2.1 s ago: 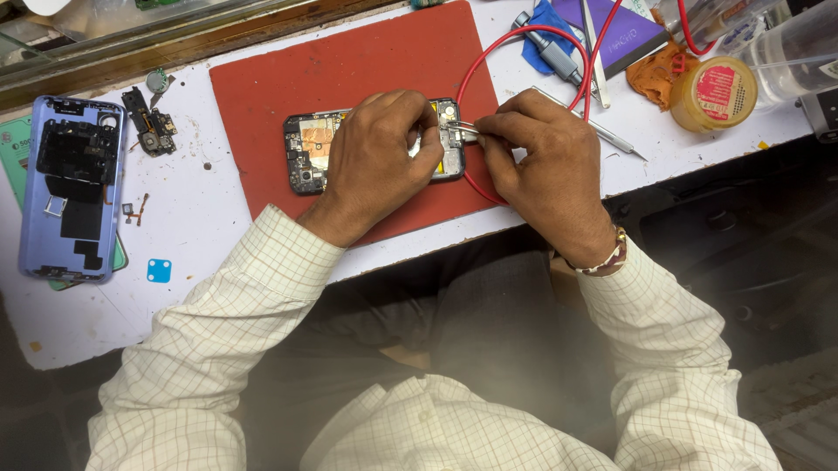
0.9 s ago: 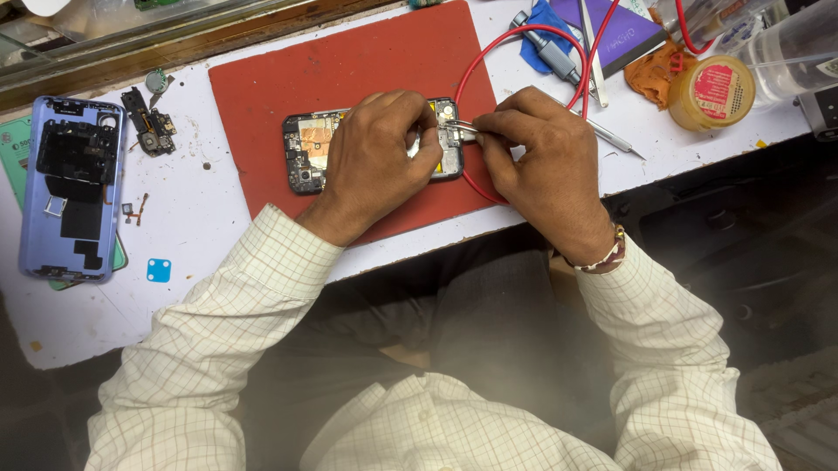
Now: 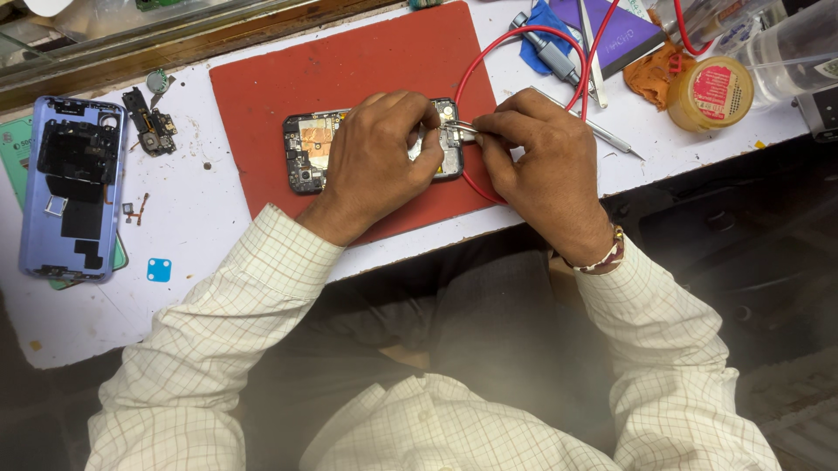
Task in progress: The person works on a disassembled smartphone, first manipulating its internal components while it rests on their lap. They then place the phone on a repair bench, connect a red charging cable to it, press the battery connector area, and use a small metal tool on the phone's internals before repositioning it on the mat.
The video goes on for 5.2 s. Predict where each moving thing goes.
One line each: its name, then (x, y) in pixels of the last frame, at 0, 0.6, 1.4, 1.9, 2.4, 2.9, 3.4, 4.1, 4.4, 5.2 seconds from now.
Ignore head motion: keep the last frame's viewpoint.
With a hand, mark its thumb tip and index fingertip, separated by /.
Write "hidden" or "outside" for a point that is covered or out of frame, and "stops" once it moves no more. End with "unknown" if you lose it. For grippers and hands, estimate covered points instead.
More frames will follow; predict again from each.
opened smartphone with exposed battery: (373, 144) (373, 144) (373, 144) (373, 144) (373, 144) (373, 144) (369, 143) (370, 85) (365, 95) (371, 129)
curved metal tweezers: (500, 135) (500, 135) (500, 135) (500, 135) (500, 135) (500, 135) (506, 132) (538, 112) (536, 112) (564, 91)
left hand: (432, 133)/(427, 130) (437, 129)/(430, 130) (437, 125)/(429, 128) (436, 125)/(428, 128) (438, 124)/(430, 127) (439, 127)/(431, 125) (392, 193)/(394, 106) (391, 82)/(361, 47) (389, 122)/(369, 58) (395, 198)/(384, 73)
right hand: (482, 131)/(480, 124) (481, 131)/(479, 124) (481, 131)/(480, 124) (481, 131)/(480, 124) (481, 132)/(480, 124) (482, 131)/(479, 123) (493, 127)/(489, 115) (516, 103)/(518, 89) (515, 105)/(515, 88) (542, 83)/(541, 61)

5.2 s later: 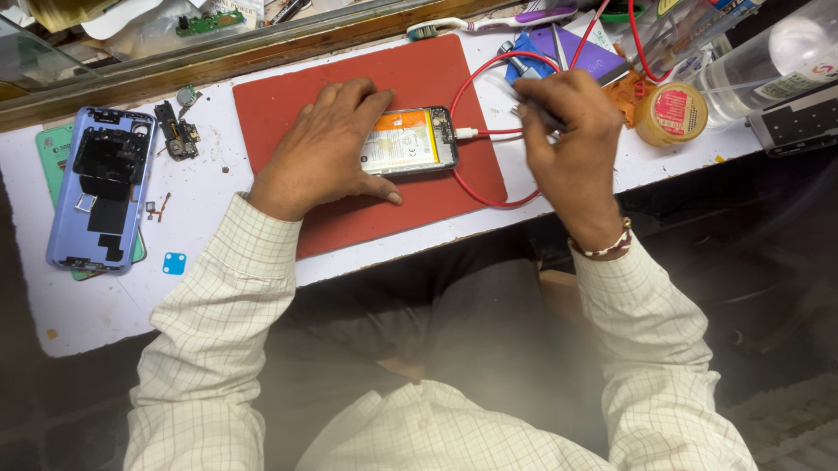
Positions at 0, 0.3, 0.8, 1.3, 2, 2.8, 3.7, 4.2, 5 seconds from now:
opened smartphone with exposed battery: (373, 144) (372, 145) (371, 146) (374, 148) (374, 148) (378, 144) (381, 164) stops
red charging cable: (558, 71) (558, 71) (558, 71) (558, 71) (558, 71) (558, 71) (558, 71) (554, 98) (560, 97)
curved metal tweezers: (545, 110) (653, 48) (644, 49) (593, 68) (581, 70) stops
left hand: (394, 207)/(386, 94) (395, 209)/(386, 96) (403, 196)/(384, 94) (407, 108)/(403, 81) (665, 430)/(713, 424) (363, 199)/(328, 121) (351, 215)/(308, 133) (348, 216)/(312, 141) (353, 215)/(326, 149)
right hand: (525, 103)/(523, 84) (632, 52)/(651, 22) (631, 40)/(659, 31) (595, 71)/(601, 58) (594, 75)/(598, 65) (446, 163)/(446, 102) (440, 195)/(447, 88) (466, 150)/(463, 114) (478, 152)/(472, 141)

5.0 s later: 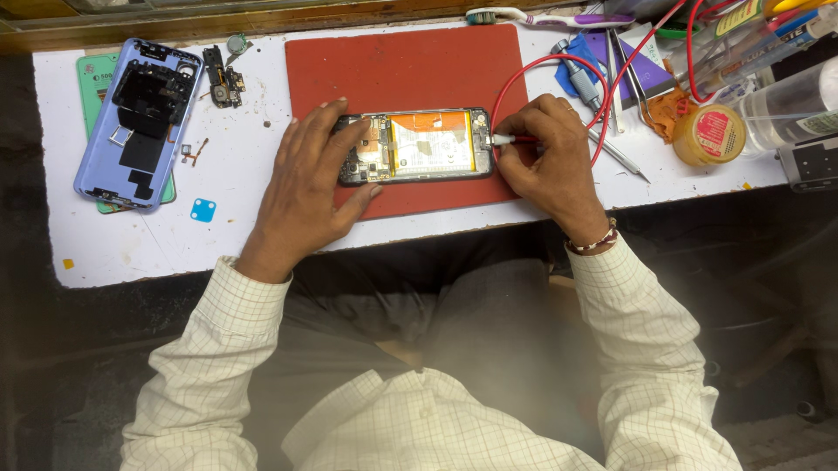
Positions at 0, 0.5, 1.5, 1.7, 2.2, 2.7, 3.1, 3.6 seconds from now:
red charging cable: (606, 102) (606, 102) (576, 106) (572, 120) (627, 102) stops
left hand: (378, 192)/(363, 121) (474, 200)/(477, 131) (480, 195)/(478, 138) (474, 194)/(478, 140) (434, 181)/(426, 145) (430, 170)/(417, 120) (447, 146)/(450, 83) (429, 108)/(420, 104)
right hand: (511, 147)/(507, 136) (511, 146)/(504, 133) (582, 110)/(578, 92) (556, 118)/(551, 93) (514, 128)/(505, 108) (512, 129)/(502, 109) (514, 132)/(503, 110) (520, 127)/(516, 105)

